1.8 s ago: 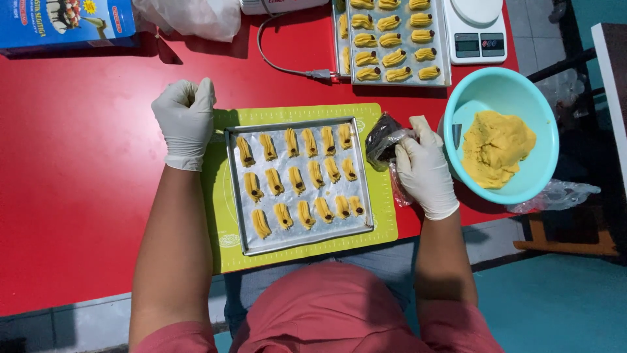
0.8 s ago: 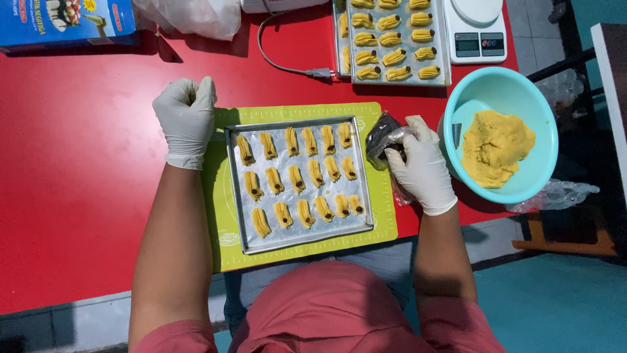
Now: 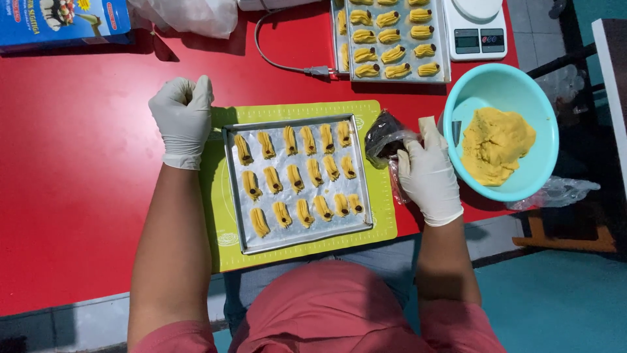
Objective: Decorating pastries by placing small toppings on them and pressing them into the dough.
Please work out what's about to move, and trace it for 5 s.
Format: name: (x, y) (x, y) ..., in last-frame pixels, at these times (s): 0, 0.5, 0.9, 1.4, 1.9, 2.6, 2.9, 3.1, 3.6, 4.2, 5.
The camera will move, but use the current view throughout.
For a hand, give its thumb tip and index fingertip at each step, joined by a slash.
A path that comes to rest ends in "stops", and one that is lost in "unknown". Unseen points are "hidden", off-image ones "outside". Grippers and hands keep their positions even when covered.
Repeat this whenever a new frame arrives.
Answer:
right hand: (402, 151)/(405, 143) (397, 150)/(404, 137) (392, 151)/(398, 131) (392, 152)/(395, 134) (393, 143)/(396, 145) (399, 143)/(399, 148) (406, 141)/(402, 146) (416, 141)/(414, 144) (376, 180)/(374, 176) (257, 230)/(257, 230) (251, 231)/(261, 233)

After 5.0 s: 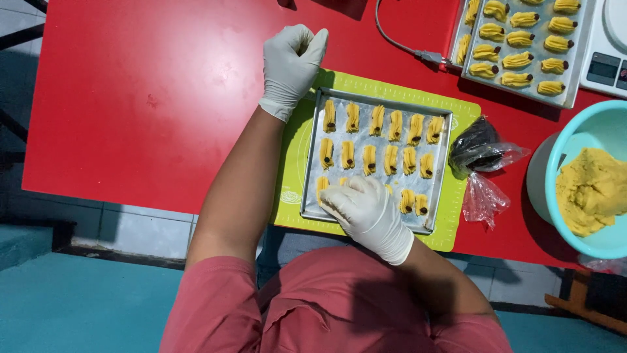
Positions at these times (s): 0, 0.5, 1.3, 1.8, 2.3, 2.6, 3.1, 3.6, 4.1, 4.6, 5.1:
right hand: (323, 194)/(331, 199) (334, 196)/(337, 197) (332, 196)/(329, 199) (337, 203)/(332, 195) (417, 143)/(426, 143) (419, 140)/(423, 131) (422, 140)/(427, 142) (421, 142)/(431, 143) (421, 139)/(431, 141) (440, 153)/(444, 153) (490, 160)/(495, 160)

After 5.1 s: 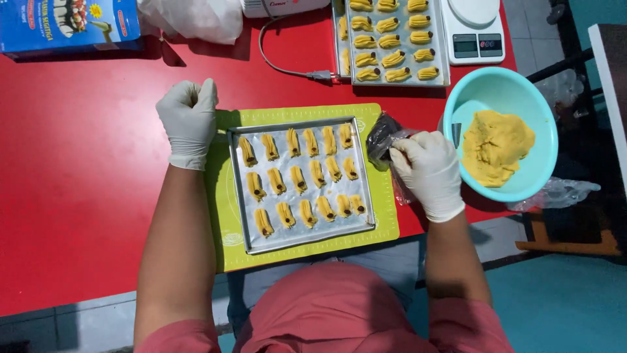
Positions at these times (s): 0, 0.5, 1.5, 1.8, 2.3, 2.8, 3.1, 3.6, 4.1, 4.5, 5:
left hand: (212, 78)/(210, 100) (212, 77)/(211, 99) (214, 80)/(212, 102) (213, 79)/(212, 101) (213, 80)/(211, 104) (213, 82)/(211, 103) (213, 80)/(212, 101) (214, 82)/(210, 103) (213, 82)/(209, 105) (214, 83)/(210, 106) (209, 84)/(202, 110)
right hand: (395, 151)/(399, 149) (406, 144)/(408, 144) (400, 137)/(405, 127) (398, 131)/(402, 129) (396, 135)/(397, 135) (395, 137)/(395, 134) (394, 138)/(393, 138) (408, 146)/(409, 145) (348, 150)/(344, 145) (336, 147)/(338, 151) (332, 145)/(333, 143)

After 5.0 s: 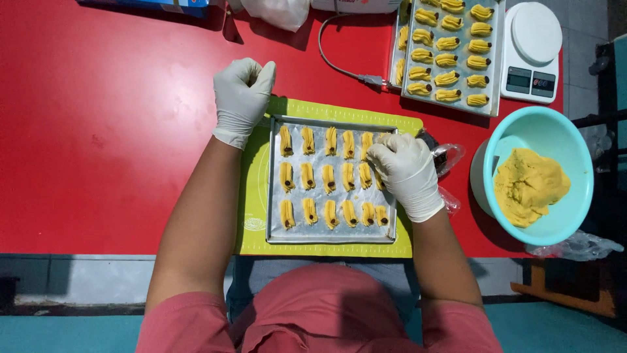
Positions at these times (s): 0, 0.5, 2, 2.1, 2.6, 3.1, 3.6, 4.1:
right hand: (373, 151)/(375, 149) (376, 153)/(377, 146) (369, 153)/(374, 150) (368, 156)/(379, 146) (347, 182)/(361, 183) (349, 183)/(358, 182) (349, 180)/(363, 180) (359, 189)/(352, 186)

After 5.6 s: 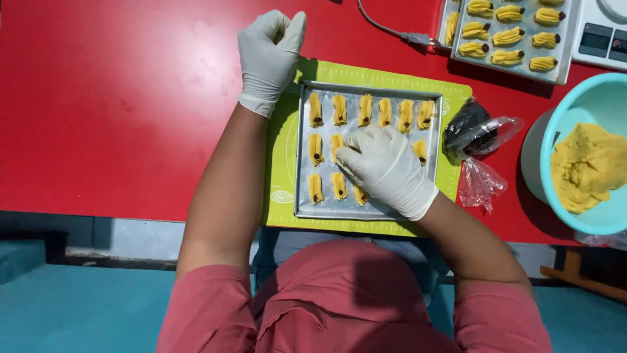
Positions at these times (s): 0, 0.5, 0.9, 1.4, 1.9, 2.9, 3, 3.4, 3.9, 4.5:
left hand: (301, 13)/(284, 48) (303, 16)/(287, 48) (345, 78)/(343, 89) (317, 160)/(318, 154) (317, 123)/(314, 117) (303, 141)/(305, 131) (307, 142)/(311, 133) (304, 141)/(308, 131) (307, 141)/(315, 127) (304, 127)/(314, 110)
right hand: (352, 149)/(350, 155) (345, 148)/(350, 151) (358, 130)/(369, 123) (336, 139)/(351, 138) (343, 114)/(354, 119) (391, 127)/(376, 123) (390, 125)/(375, 122) (392, 126)/(373, 120) (406, 126)/(394, 126) (424, 133)/(403, 125)

